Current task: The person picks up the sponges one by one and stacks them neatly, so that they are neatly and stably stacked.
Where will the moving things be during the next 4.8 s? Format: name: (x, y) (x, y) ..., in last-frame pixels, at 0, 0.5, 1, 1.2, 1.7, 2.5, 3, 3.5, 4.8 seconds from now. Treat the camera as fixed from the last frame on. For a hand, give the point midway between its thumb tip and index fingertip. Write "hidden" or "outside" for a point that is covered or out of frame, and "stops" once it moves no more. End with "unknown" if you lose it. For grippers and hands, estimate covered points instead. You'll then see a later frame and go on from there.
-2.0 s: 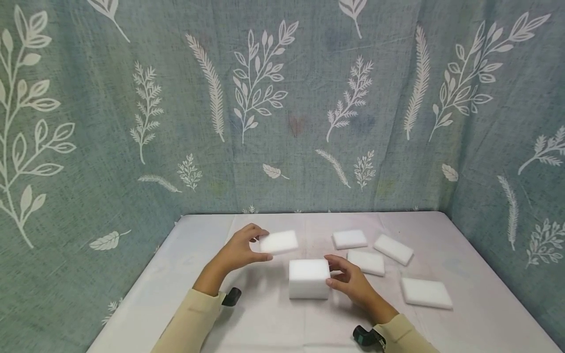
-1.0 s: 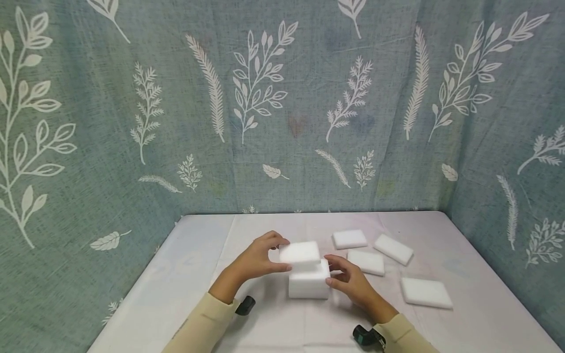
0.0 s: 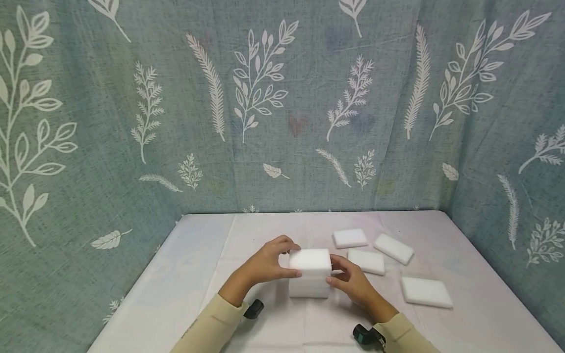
right hand: (315, 266) (315, 266) (315, 266) (315, 266) (315, 266) (315, 267) (319, 265) (341, 252) (356, 263)

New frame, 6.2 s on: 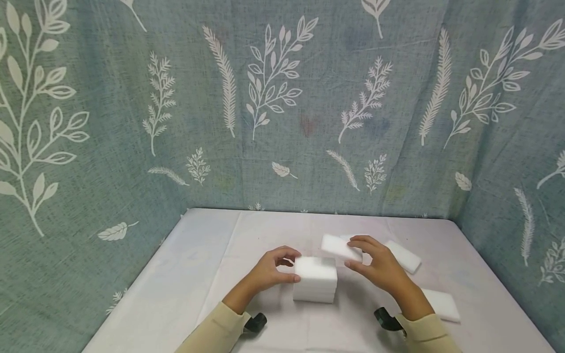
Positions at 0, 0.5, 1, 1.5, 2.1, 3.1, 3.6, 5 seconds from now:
white rectangular sponge: (342, 249) (333, 253) (321, 258) (317, 262) stops
right hand: (335, 254) (326, 259) (315, 263) (312, 266) (310, 269) (311, 268) (311, 268) (319, 266)

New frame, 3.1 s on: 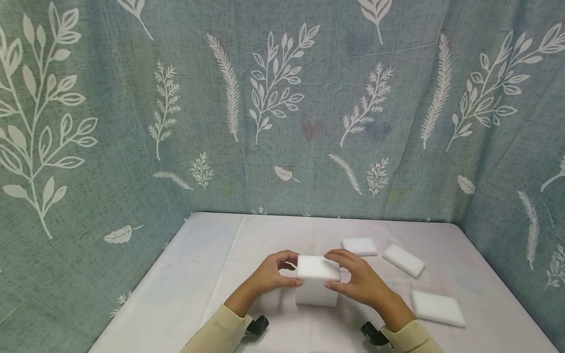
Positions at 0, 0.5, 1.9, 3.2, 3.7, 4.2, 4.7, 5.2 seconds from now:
white rectangular sponge: (438, 308) (438, 308) (438, 308) (438, 308) (438, 308) (429, 305) (424, 299) (400, 286)
right hand: (313, 270) (314, 271) (322, 268) (405, 293) (419, 307) (426, 311) (417, 301) (392, 285)

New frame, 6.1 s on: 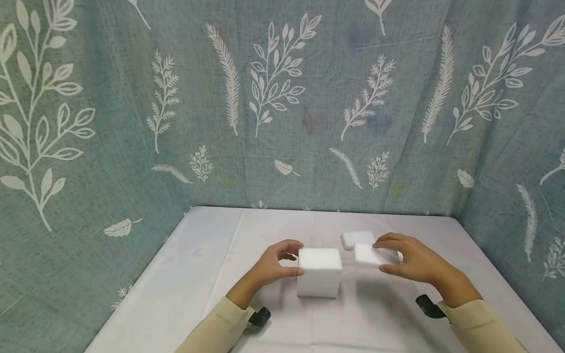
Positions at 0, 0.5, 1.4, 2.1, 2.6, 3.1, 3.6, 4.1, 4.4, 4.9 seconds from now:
white rectangular sponge: (377, 257) (366, 252) (345, 252) (328, 255) (322, 255) stops
right hand: (364, 257) (354, 252) (333, 255) (318, 257) (312, 257) (311, 258) (311, 258) (312, 259) stops

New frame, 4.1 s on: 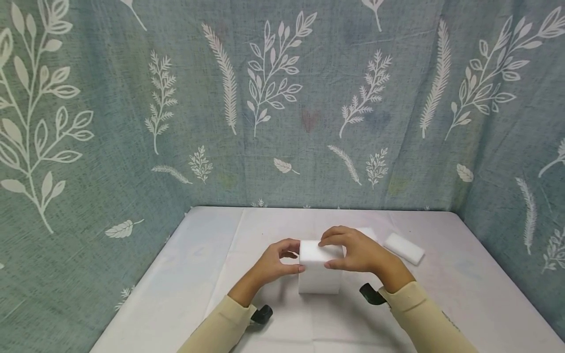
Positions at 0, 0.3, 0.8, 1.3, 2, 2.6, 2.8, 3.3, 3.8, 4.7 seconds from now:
right hand: (312, 256) (311, 256) (315, 253) (331, 249) (357, 258) (376, 254) (380, 250) (389, 249) (391, 246) (392, 252)

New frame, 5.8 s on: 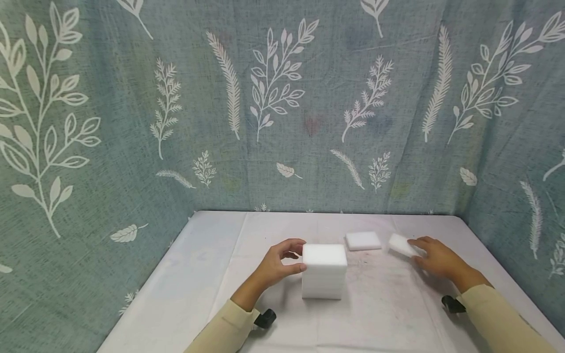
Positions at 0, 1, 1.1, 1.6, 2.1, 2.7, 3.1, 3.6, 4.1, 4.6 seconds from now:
white rectangular sponge: (407, 248) (384, 241) (382, 240) (370, 241) (361, 235) (351, 234) (341, 238) (332, 244) (327, 248) (325, 250)
right hand: (398, 249) (376, 244) (374, 244) (363, 243) (355, 238) (345, 238) (335, 242) (327, 247) (321, 251) (320, 253)

